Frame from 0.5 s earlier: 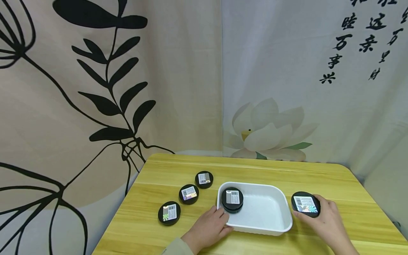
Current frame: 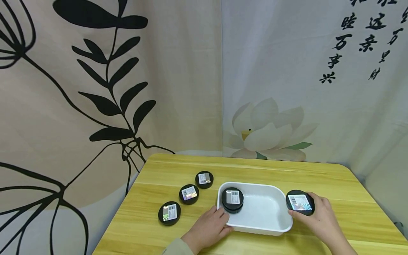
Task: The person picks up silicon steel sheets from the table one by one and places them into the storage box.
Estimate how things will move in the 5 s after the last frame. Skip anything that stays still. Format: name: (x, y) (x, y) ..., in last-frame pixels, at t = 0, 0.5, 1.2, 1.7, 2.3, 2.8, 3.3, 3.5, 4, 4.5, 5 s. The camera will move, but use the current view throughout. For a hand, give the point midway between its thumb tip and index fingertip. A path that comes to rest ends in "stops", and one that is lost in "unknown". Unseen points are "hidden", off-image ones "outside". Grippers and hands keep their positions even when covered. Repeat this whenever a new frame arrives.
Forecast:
black disc with barcode label: (300, 203) (295, 202) (288, 200) (283, 199) (278, 195) (273, 192) (268, 189) (266, 188) (261, 185) (258, 183) (254, 183)
right hand: (295, 201) (290, 201) (283, 200) (278, 198) (272, 194) (266, 191) (261, 189) (260, 188) (255, 184) (251, 183) (247, 183)

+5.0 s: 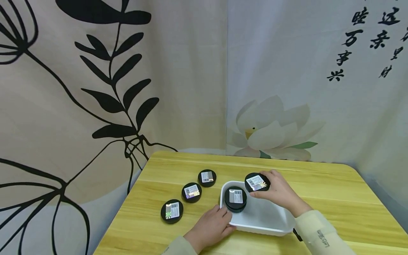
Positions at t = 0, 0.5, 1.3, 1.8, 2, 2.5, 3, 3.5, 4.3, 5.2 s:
black disc with barcode label: (258, 183) (252, 184) (242, 189) (239, 191) (237, 191) (236, 191) stops
right hand: (251, 183) (246, 183) (237, 190) (233, 192) (232, 192) stops

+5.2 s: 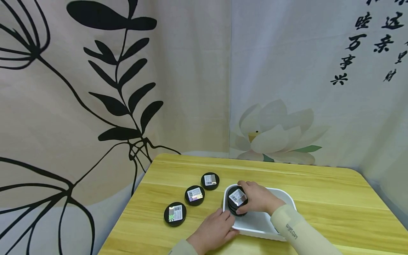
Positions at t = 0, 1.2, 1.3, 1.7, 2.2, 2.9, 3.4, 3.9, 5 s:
right hand: (233, 197) (242, 195) (243, 196) (247, 200) (250, 203) (259, 212) (266, 219) (275, 223) (282, 236)

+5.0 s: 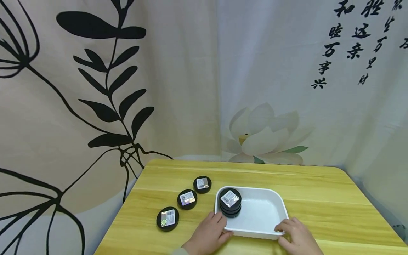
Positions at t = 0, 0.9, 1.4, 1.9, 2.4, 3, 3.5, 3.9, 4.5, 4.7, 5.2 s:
left hand: (225, 228) (225, 229) (225, 229) (226, 224) (222, 219) (214, 214) (207, 211) (201, 211) (192, 211) (190, 210) (183, 210)

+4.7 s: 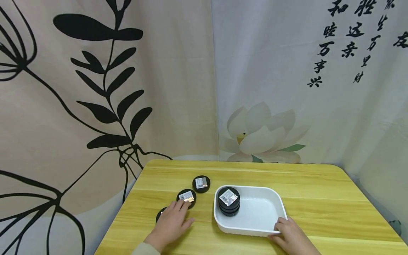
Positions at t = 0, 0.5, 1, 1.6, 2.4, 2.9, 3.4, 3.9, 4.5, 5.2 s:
black disc with barcode label: (160, 214) (160, 214) (160, 214) (160, 214) (160, 214) (171, 217) (171, 217) (172, 218) (173, 218) (176, 212)
left hand: (188, 210) (182, 210) (177, 211) (173, 213) (169, 215) (167, 216) (167, 217) (168, 217) (168, 216) (171, 209)

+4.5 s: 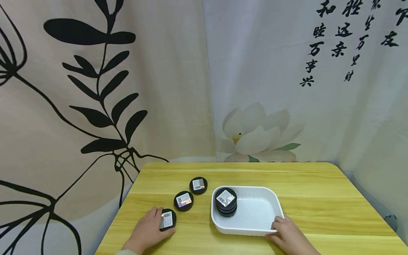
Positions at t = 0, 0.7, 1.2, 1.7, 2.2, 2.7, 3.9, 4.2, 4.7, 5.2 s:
black disc with barcode label: (167, 220) (170, 213) (175, 209) (179, 207) (183, 205) (187, 204) (198, 200) (200, 199) (205, 197) (211, 197)
left hand: (166, 219) (168, 211) (174, 207) (178, 204) (182, 203) (186, 201) (197, 198) (198, 197) (204, 195) (209, 194)

